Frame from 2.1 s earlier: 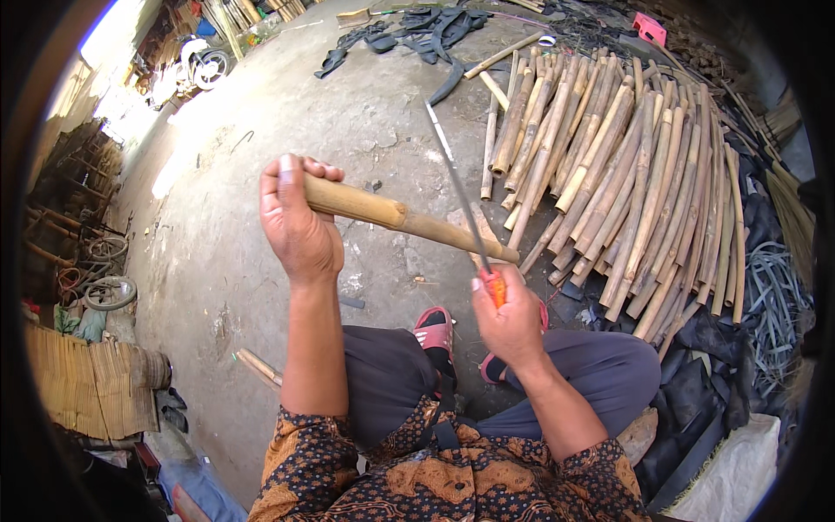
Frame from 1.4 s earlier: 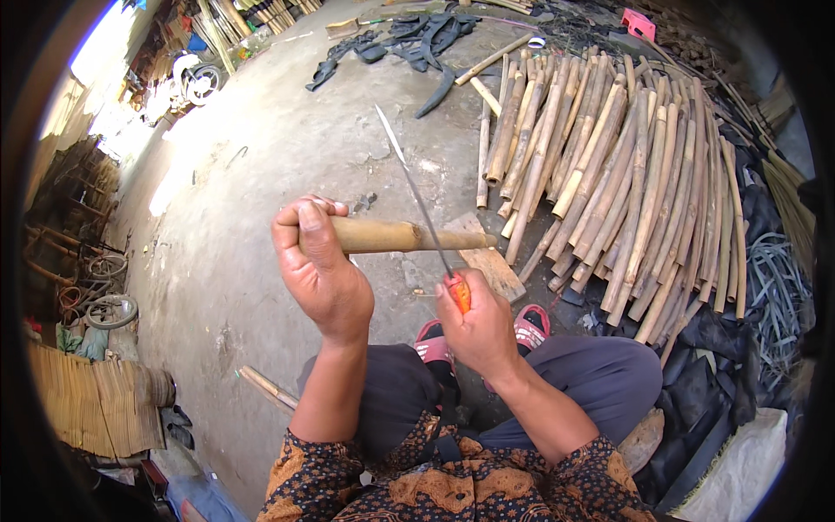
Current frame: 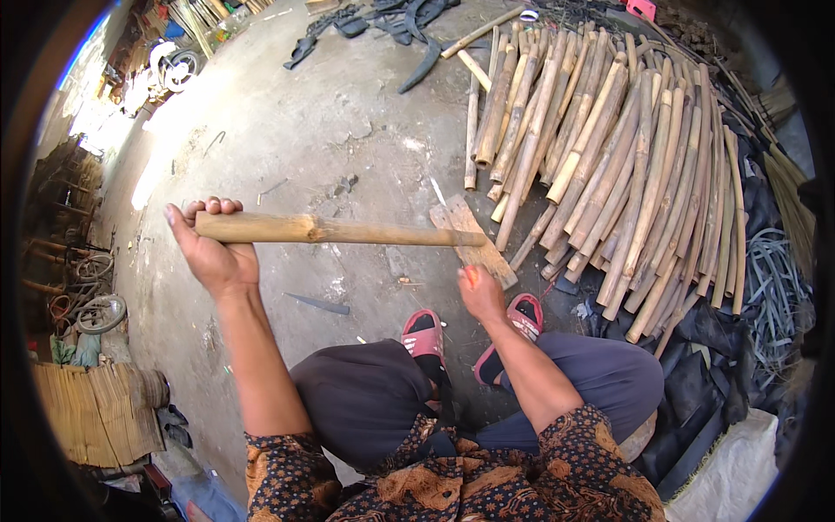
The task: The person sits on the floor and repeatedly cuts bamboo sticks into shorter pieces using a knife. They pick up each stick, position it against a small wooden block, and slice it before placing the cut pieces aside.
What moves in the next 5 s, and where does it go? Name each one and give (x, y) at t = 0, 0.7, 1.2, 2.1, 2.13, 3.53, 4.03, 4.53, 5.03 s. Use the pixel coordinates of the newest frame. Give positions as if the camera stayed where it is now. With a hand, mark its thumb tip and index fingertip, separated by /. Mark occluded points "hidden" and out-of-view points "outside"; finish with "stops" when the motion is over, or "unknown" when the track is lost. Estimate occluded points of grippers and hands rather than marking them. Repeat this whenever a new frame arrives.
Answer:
long knife with red-orange handle: (454, 235) (442, 235) (462, 240) (455, 236) (449, 235) (481, 250) (492, 255) (504, 258) (478, 234)
yellow-tan bamboo stick with a crack: (333, 231) (328, 239) (316, 243) (319, 244) (318, 245) (330, 248) (328, 250) (303, 386) (310, 409)
left hand: (169, 210)/(201, 209) (168, 231)/(197, 225) (159, 251)/(192, 236) (164, 240)/(195, 226) (163, 240)/(196, 228) (162, 217)/(197, 212) (344, 245)/(340, 247) (302, 378)/(288, 385) (316, 398)/(304, 407)
right hand: (462, 273)/(471, 275) (462, 267)/(471, 269) (464, 271)/(476, 271) (462, 267)/(472, 268) (462, 269)/(471, 269) (483, 283)/(492, 281) (502, 295)/(511, 292) (510, 293)/(518, 295) (491, 276)/(490, 286)

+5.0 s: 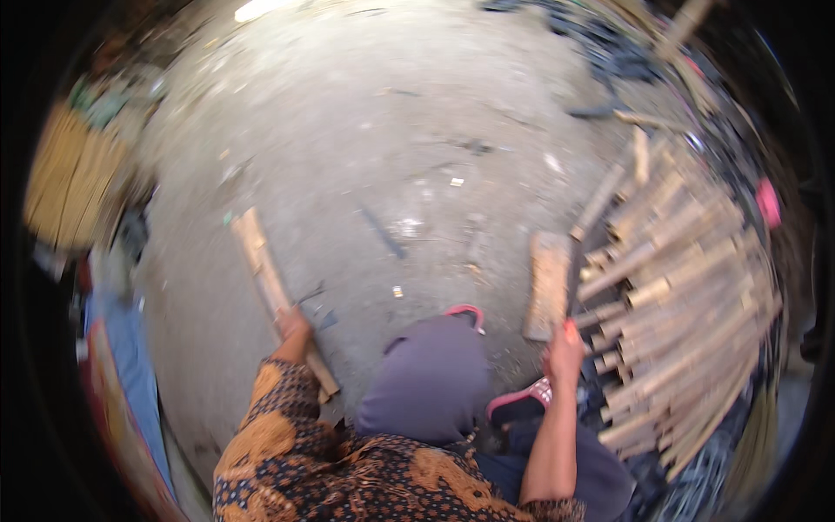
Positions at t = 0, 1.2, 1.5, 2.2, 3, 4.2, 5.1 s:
long knife with red-orange handle: (574, 287) (692, 338) (703, 399) (656, 314) (561, 249) (573, 278) (583, 283)
yellow-tan bamboo stick with a crack: (284, 311) hidden hidden hidden (350, 263) stops
grey-tan bamboo stick: hidden (701, 370) (704, 345) (728, 434) (654, 318) (630, 326) (647, 349)
left hand: (302, 307)/(282, 306) (621, 383)/(613, 387) (614, 369)/(605, 357) (667, 110)/(684, 156) (602, 110)/(583, 160) (524, 144)/(604, 244) (548, 136)/(613, 260)
right hand: (558, 326)/(551, 333) (652, 403)/(650, 396) (680, 394)/(676, 386) (618, 342)/(614, 332) (540, 337)/(549, 330) (545, 325)/(544, 330) (557, 329)/(556, 335)

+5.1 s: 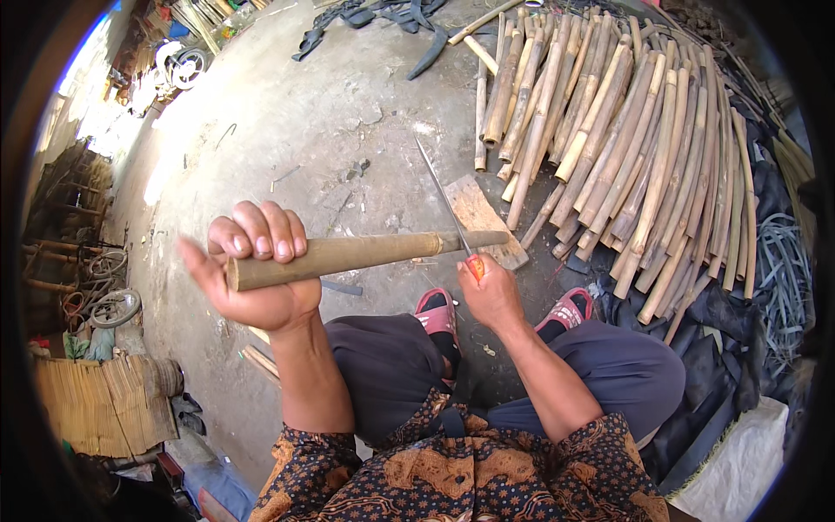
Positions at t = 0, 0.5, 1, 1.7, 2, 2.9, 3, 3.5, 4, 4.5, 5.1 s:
long knife with red-orange handle: (449, 211) (422, 212) (428, 222) (508, 252) (512, 251) (544, 230) (554, 233) (555, 228) (499, 216) (519, 174) (393, 205)
grey-tan bamboo stick: (385, 249) (391, 253) (377, 232) (299, 247) (306, 344) (329, 301) stops
slender curved bamboo stick: (540, 124) (540, 124) (540, 124) (540, 124) (540, 124) (541, 118) (542, 117) (545, 192) (420, 189) (361, 205) (382, 219)
left hand: (173, 246)/(236, 250) (186, 222)/(232, 225) (171, 235)/(223, 216) (314, 250)/(311, 253) (313, 342)/(299, 348) (522, 214)/(507, 200) (525, 213)/(509, 200) (524, 298)/(537, 281) (331, 94)/(363, 97) (249, 143)/(260, 140) (262, 162)/(281, 167)
right hand: (455, 266)/(466, 269) (448, 272)/(461, 274) (465, 272)/(477, 274) (515, 292)/(526, 294) (517, 288)/(526, 292) (528, 277)/(528, 285) (534, 279)/(533, 284) (542, 254)/(533, 250) (503, 272)/(499, 253) (509, 231)/(512, 214) (421, 266)/(431, 265)

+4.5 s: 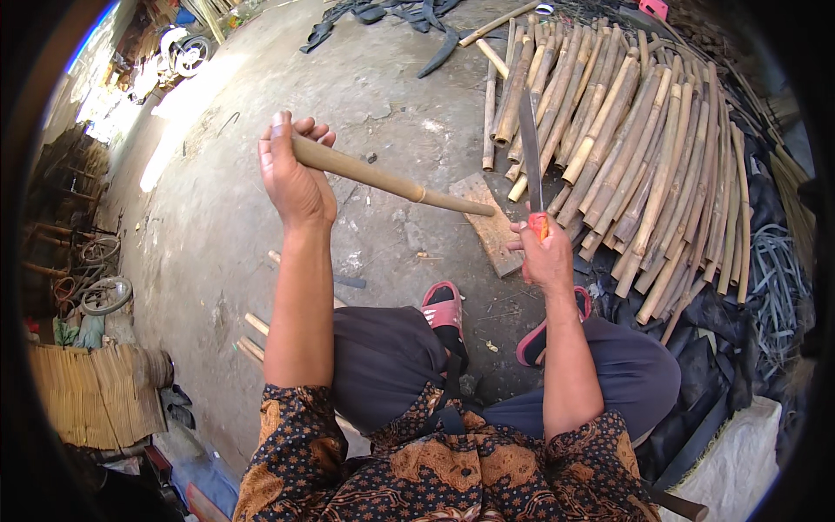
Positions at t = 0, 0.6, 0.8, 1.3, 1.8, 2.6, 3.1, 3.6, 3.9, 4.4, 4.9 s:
long knife with red-orange handle: (534, 172) (412, 194) (469, 207) (429, 192) (481, 203) (522, 258) (520, 255) (513, 253) (516, 262) (517, 252) (518, 240)
slender curved bamboo stick: (398, 185) (430, 194) (455, 203) (478, 191) (462, 194) (482, 167) (748, 153) (754, 268) stops
curved golden-yellow bamboo stick: (660, 174) (660, 174) (660, 174) (660, 174) (660, 174) (660, 174) (660, 174) (643, 182) (642, 192) (565, 123) (409, 152)
left hand: (279, 116)/(287, 117) (299, 133)/(318, 140) (291, 156)/(329, 182) (274, 164)/(329, 203) (254, 176)/(330, 201) (444, 115)/(426, 113) unknown
right hand: (523, 227)/(524, 211) (438, 256)/(445, 256) (455, 251)/(463, 257) (450, 249)/(457, 251) (468, 243)/(475, 246) (508, 275)/(503, 289) (507, 285)/(503, 296) (504, 283)/(504, 278) (499, 288)/(504, 288) (519, 289)/(524, 294) (512, 272)/(519, 275)

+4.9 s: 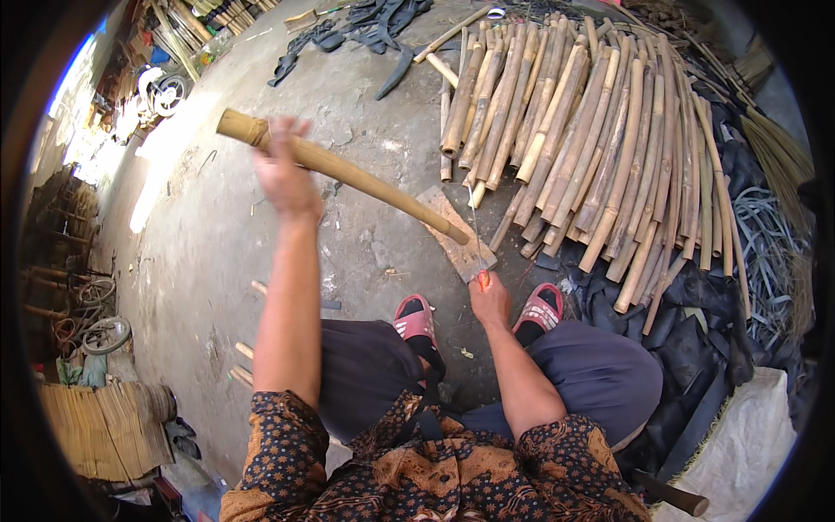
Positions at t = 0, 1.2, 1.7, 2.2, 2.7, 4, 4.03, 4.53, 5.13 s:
long knife with red-orange handle: (478, 245) (456, 227) (436, 230) (427, 224) (438, 215) (460, 230) (458, 230) (462, 224) (490, 244)
curved golden-yellow bamboo stick: (352, 176) (319, 225) (310, 224) (316, 225) (318, 220) (323, 215) (321, 216) (322, 216) (348, 197)
left hand: (280, 123)/(277, 123) (187, 213)/(207, 206) (176, 231)/(205, 217) (176, 220)/(205, 205) (182, 220)/(209, 201) (182, 193)/(206, 193) (184, 193)/(206, 194) (183, 185)/(205, 193) (353, 201)/(348, 200)
right hand: (475, 278)/(483, 280) (450, 260)/(459, 261) (445, 266)/(453, 267) (446, 256)/(455, 257) (445, 250)/(454, 250) (459, 259)/(467, 261) (459, 258)/(467, 261) (468, 259)/(475, 259) (496, 279)/(504, 280)

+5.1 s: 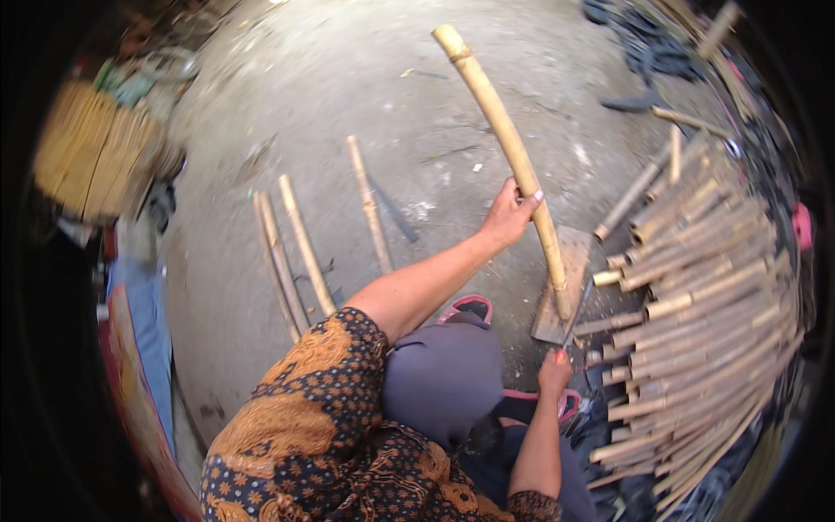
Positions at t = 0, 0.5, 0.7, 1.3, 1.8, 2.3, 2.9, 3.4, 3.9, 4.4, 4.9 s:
long knife with red-orange handle: (574, 320) (580, 318) (580, 318) (575, 319) (564, 321) (559, 313) (557, 329) (608, 324) (557, 234) (560, 258) (556, 261)
grey-tan bamboo stick: (372, 215) (372, 215) (372, 215) (303, 263) hidden hidden hidden hidden hidden hidden hidden
curved golden-yellow bamboo stick: (522, 167) (367, 227) (375, 246) (306, 282) hidden hidden hidden hidden hidden hidden hidden
weathered brown bamboo stick: hidden hidden hidden hidden hidden (700, 306) (704, 294) (628, 190) (575, 230) (531, 201) (515, 207)
left hand: (536, 189)/(527, 177) (379, 227)/(355, 224) (384, 245)/(360, 237) (307, 277)/(289, 267) (381, 227)/(374, 212) (629, 334)/(632, 307) (648, 336)/(641, 326) (649, 261)/(643, 245) (501, 32)/(528, 73) (372, 17)/(444, 32) (358, 25)/(419, 39)
right hand: (551, 350)/(554, 354) (553, 355)/(550, 364) (555, 353)/(552, 363) (552, 353)/(549, 364) (539, 342)/(540, 349) (535, 342)/(536, 345) (544, 347)/(543, 350) (576, 349)/(573, 351) (535, 299)/(538, 298) (536, 300)/(537, 303) (532, 302)/(533, 307)

